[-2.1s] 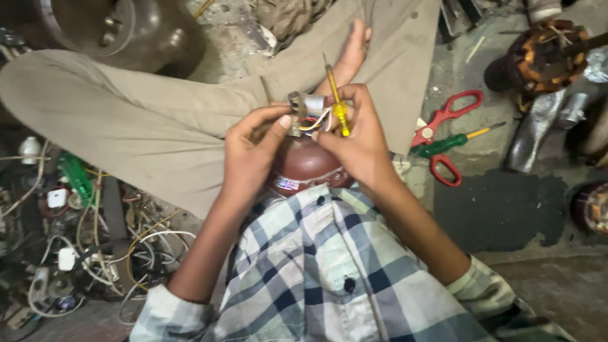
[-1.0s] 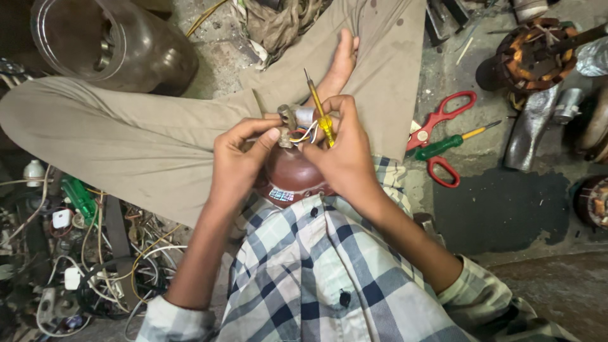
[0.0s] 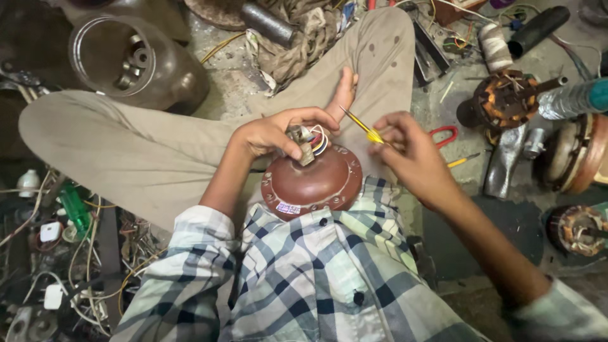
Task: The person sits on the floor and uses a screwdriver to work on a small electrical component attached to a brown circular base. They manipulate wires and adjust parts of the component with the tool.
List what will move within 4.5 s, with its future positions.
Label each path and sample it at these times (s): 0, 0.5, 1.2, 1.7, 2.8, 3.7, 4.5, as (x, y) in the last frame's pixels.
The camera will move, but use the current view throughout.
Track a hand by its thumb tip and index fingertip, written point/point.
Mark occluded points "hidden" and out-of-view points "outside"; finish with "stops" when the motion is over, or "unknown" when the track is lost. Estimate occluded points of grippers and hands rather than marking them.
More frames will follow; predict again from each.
small yellow screwdriver: (369, 132) (355, 183) (347, 178) (329, 171) (346, 179) (361, 163) (332, 134)
right hand: (378, 149)/(379, 123) (358, 194)/(355, 173) (344, 187)/(356, 180) (343, 189)/(332, 161) (333, 181)/(342, 154) (357, 172)/(366, 159) (324, 154)/(320, 151)

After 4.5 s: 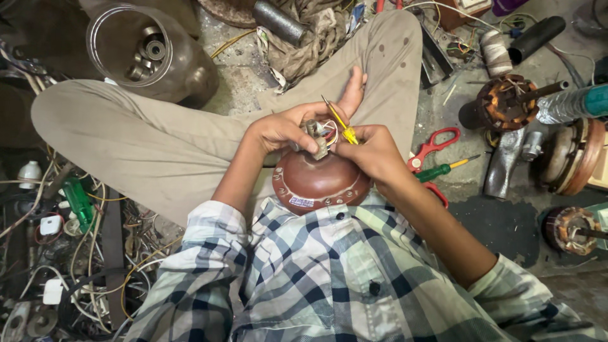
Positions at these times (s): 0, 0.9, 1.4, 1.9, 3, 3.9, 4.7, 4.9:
small yellow screwdriver: (344, 127) (372, 178) (364, 178) (358, 178) (363, 166) (360, 165) (359, 164) (342, 161)
right hand: (336, 147)/(331, 144) (377, 191)/(373, 169) (372, 193)/(367, 171) (370, 195)/(362, 174) (356, 174)/(367, 161) (355, 176)/(366, 155) (355, 175)/(365, 158) (359, 178)/(361, 168)

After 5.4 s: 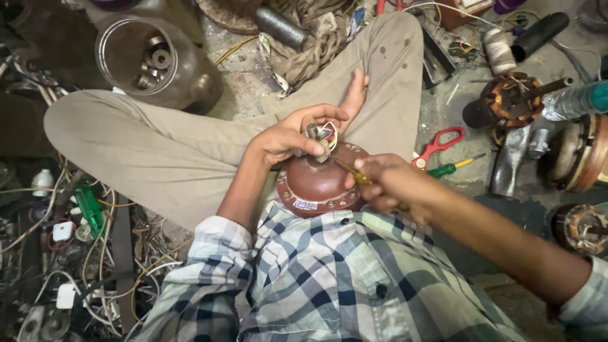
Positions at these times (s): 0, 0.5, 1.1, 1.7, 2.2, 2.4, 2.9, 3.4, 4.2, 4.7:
small yellow screwdriver: (360, 178) (366, 179) (355, 167) (365, 180) (362, 180) (351, 169) (371, 176) (352, 177) (360, 178) (343, 161)
right hand: (360, 163)/(351, 180) (361, 190)/(360, 169) (363, 165)/(352, 170) (373, 192)/(363, 169) (369, 193)/(358, 170) (371, 192)/(360, 172) (376, 200)/(353, 170) (361, 187)/(357, 172) (368, 190)/(358, 171) (365, 188)/(351, 166)

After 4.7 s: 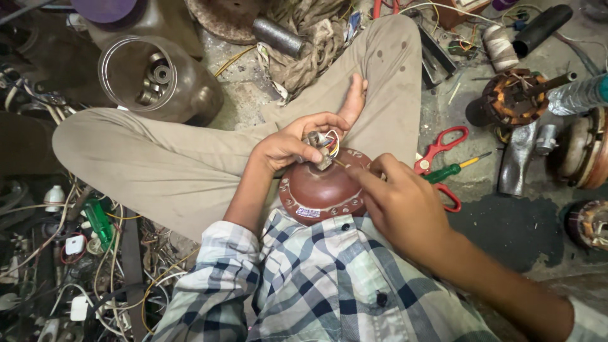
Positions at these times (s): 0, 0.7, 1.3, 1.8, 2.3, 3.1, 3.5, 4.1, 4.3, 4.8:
brown round fan motor with capacitor and wires: (325, 186) (326, 187) (326, 187) (325, 188) (326, 188) (322, 181) (322, 183) (330, 158) (337, 133) (353, 123)
small yellow screwdriver: (342, 165) (346, 165) (365, 176) (335, 171) (361, 189) (381, 167) (459, 149) (459, 137) (456, 136) (459, 126)
left hand: (318, 162)/(345, 126) (324, 162)/(349, 128) (322, 160)/(346, 125) (325, 161)/(349, 129) (324, 162)/(348, 128) (315, 122)/(322, 127) (314, 138)/(306, 132) (330, 130)/(325, 121) (346, 113)/(342, 103) (331, 110)/(327, 103)
right hand: (365, 192)/(351, 170) (363, 165)/(344, 158) (366, 190)/(365, 169) (367, 188)/(350, 159) (365, 172)/(347, 181) (372, 180)/(360, 155) (454, 156)/(457, 142) (454, 146)/(459, 134) (446, 143)/(453, 132) (446, 136)/(456, 125)

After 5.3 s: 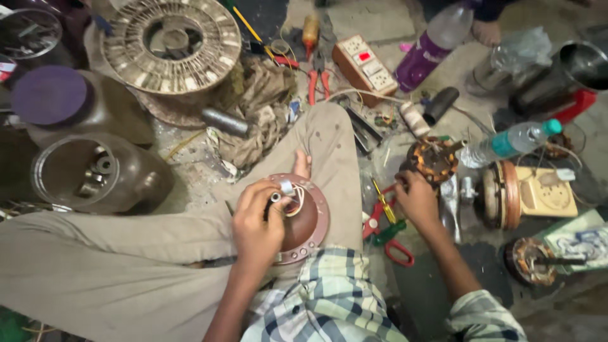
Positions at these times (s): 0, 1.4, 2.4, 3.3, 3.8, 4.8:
brown round fan motor with capacitor and wires: (290, 219) (278, 220) (280, 222) (278, 218) (278, 216) (265, 219)
green-handled screwdriver with yellow shaft: (391, 232) (288, 281) (322, 220) (270, 281) (266, 270) (275, 252)
left hand: (281, 200)/(277, 192) (258, 205)/(261, 196) (261, 210)/(260, 200) (270, 236)/(251, 213) (270, 235)/(255, 215) (246, 243)/(245, 227)
right hand: (396, 183)/(397, 177) (307, 295)/(308, 271) (341, 234)/(336, 209) (294, 283)/(285, 278) (284, 269)/(277, 260) (293, 261)/(298, 256)

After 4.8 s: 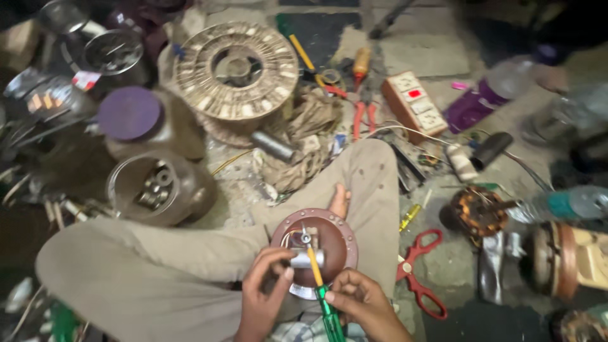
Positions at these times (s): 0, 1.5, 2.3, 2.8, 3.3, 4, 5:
green-handled screwdriver with yellow shaft: (321, 290) (309, 277) stops
long yellow wire: (232, 161) (265, 189) (226, 96) (266, 117) (279, 177) (329, 117) (327, 204)
left hand: (289, 272)/(291, 256) (297, 179)/(294, 176) (21, 175)/(2, 170) (15, 154)/outside (198, 150)/(183, 130) (277, 131)/(277, 119) (290, 137)/(307, 134)
right hand: (330, 297)/(334, 292) (301, 182)/(280, 158) outside/(463, 6) unknown

